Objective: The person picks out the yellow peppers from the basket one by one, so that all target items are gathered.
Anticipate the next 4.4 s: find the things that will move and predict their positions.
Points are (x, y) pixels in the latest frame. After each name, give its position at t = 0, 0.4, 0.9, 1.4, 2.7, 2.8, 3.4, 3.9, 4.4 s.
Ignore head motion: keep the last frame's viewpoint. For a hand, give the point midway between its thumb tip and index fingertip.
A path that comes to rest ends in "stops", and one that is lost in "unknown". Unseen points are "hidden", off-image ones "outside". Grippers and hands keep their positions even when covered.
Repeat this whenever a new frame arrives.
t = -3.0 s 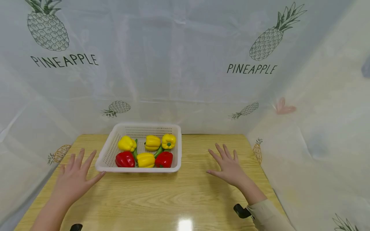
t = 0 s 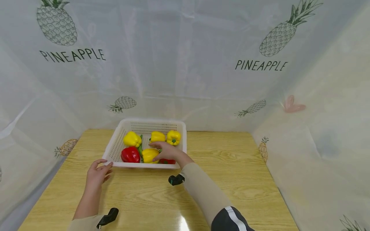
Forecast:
yellow bell pepper: (150, 156) (150, 156) (150, 156) (151, 156) (168, 149) (171, 149) (191, 146) (205, 146) (208, 147)
right hand: (149, 154) (148, 155) (146, 158) (146, 157) (169, 144) (172, 145) (194, 143) (208, 141) (210, 142)

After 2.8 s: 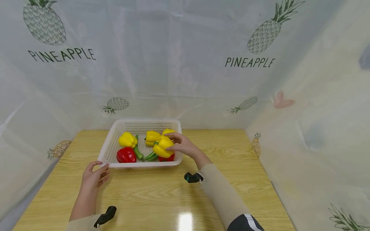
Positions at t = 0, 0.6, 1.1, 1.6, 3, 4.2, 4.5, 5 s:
yellow bell pepper: (164, 147) (183, 143) (198, 143) (201, 144) (197, 141) (197, 140) (198, 141) (194, 142)
right hand: (165, 143) (187, 140) (201, 138) (203, 140) (198, 142) (200, 142) (200, 141) (199, 136)

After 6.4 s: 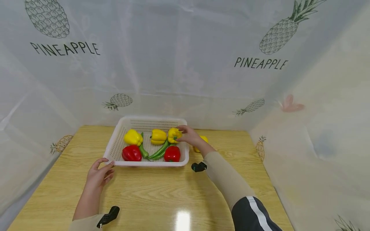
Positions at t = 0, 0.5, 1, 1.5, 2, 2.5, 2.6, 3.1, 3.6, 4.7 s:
yellow bell pepper: (175, 135) (175, 135) (174, 135) (173, 137) (173, 139) (173, 139) (173, 140) (172, 139) (173, 134) (185, 130)
right hand: (176, 134) (174, 133) (172, 134) (172, 135) (172, 138) (175, 139) (176, 139) (174, 139) (174, 133) (187, 130)

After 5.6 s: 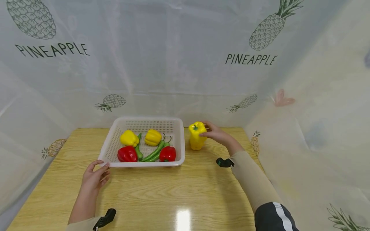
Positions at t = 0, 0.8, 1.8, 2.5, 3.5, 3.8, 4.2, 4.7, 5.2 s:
yellow bell pepper: (197, 130) (209, 138) (214, 140) (213, 141) stops
right hand: (200, 129) (211, 132) (215, 140) (215, 140) (214, 141) (214, 141) (214, 140) (214, 141) (214, 136)

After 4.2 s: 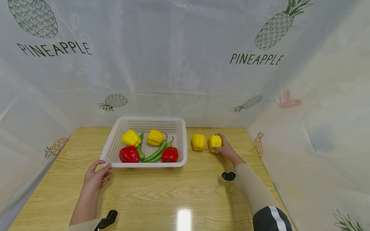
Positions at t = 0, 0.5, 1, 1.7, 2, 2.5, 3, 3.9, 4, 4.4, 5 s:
right hand: (217, 141) (217, 142) (217, 137) (196, 133) (184, 135) (172, 137) (165, 136) (161, 133) (160, 134) (158, 133) (156, 136)

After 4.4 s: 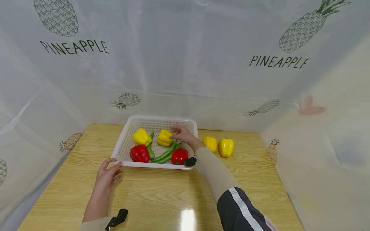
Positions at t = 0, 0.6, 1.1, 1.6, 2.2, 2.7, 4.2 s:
yellow bell pepper: (165, 138) (166, 137) (166, 138) (164, 138) (167, 139) (169, 136) (210, 141)
right hand: (169, 134) (168, 137) (167, 137) (166, 138) (167, 136) (170, 131) (213, 141)

